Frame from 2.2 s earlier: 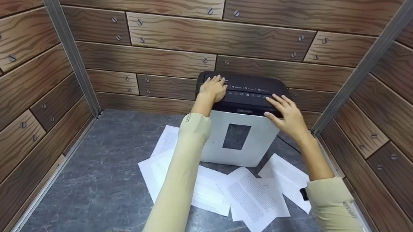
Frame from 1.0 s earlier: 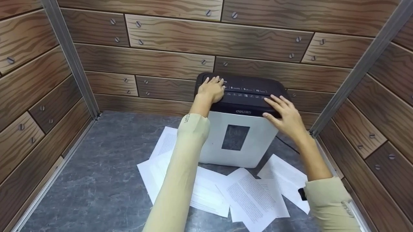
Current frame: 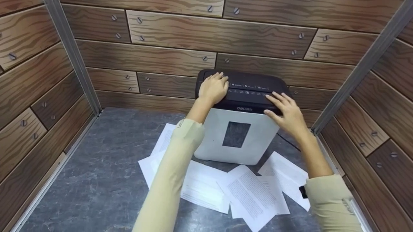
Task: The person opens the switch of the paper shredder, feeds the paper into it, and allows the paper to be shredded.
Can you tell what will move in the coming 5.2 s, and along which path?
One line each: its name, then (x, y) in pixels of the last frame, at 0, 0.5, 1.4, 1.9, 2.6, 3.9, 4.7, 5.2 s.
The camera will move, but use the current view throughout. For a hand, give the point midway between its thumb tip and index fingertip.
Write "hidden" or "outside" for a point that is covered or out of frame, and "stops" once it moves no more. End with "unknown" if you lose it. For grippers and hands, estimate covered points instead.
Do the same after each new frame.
densely printed paper sheet: (249, 195) (249, 195) (249, 195) (250, 196) (250, 195) (244, 159) (243, 154) (242, 149)
left hand: (233, 85) (230, 100) (234, 129) unknown
right hand: (269, 108) (270, 108) (276, 127) (252, 176) (255, 177) (276, 155) (273, 153) (271, 151)

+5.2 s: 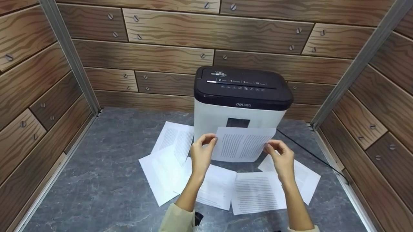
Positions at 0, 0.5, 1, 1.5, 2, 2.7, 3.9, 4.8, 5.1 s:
densely printed paper sheet: (241, 144) (243, 143) (243, 138) (246, 132) (249, 123) (252, 83) (252, 77) (253, 82) (249, 84)
left hand: (222, 140) (221, 140) (221, 136) (221, 129) (224, 117) (224, 76) (226, 72) (229, 73) (226, 78)
right hand: (271, 146) (272, 144) (271, 142) (275, 135) (282, 124) (290, 80) (281, 78) (275, 82) (273, 86)

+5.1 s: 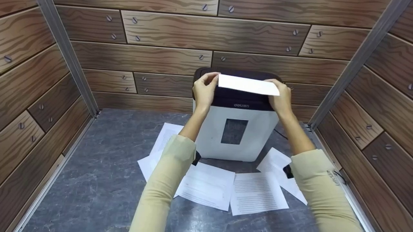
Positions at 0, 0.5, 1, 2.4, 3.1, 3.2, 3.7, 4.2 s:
densely printed paper sheet: (247, 85) (247, 79) (245, 80) (237, 84) (237, 84) (237, 84) hidden hidden
left hand: (224, 79) (224, 79) (224, 80) (224, 95) unknown
right hand: (270, 87) (275, 84) (276, 84) (271, 98) (268, 102) (268, 102) unknown

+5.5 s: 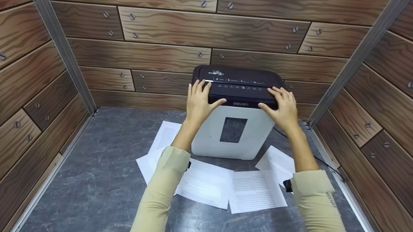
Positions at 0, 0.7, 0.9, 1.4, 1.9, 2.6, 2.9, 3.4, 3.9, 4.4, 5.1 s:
faintly printed paper sheet: (204, 183) (204, 183) (204, 183) (204, 183) (204, 183) (204, 183) (205, 183) (209, 178) (219, 167) (223, 159) (225, 161)
right hand: (267, 101) (268, 101) (267, 101) (269, 102) (271, 117) (232, 177) (232, 175) (234, 161) (249, 155) (251, 160) (254, 158)

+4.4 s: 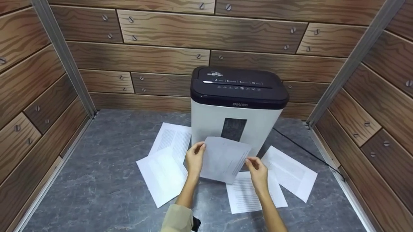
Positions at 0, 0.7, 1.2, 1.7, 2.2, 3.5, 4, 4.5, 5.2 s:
faintly printed paper sheet: (223, 159) (225, 161) (226, 159) (232, 147) (239, 135) (248, 89) (247, 85) (246, 89) (244, 87)
left hand: (211, 146) (211, 149) (212, 148) (215, 141) (219, 127) (223, 89) stops
right hand: (251, 160) (254, 159) (255, 157) (261, 149) (275, 132) (282, 91) (278, 89) (274, 92) (273, 93)

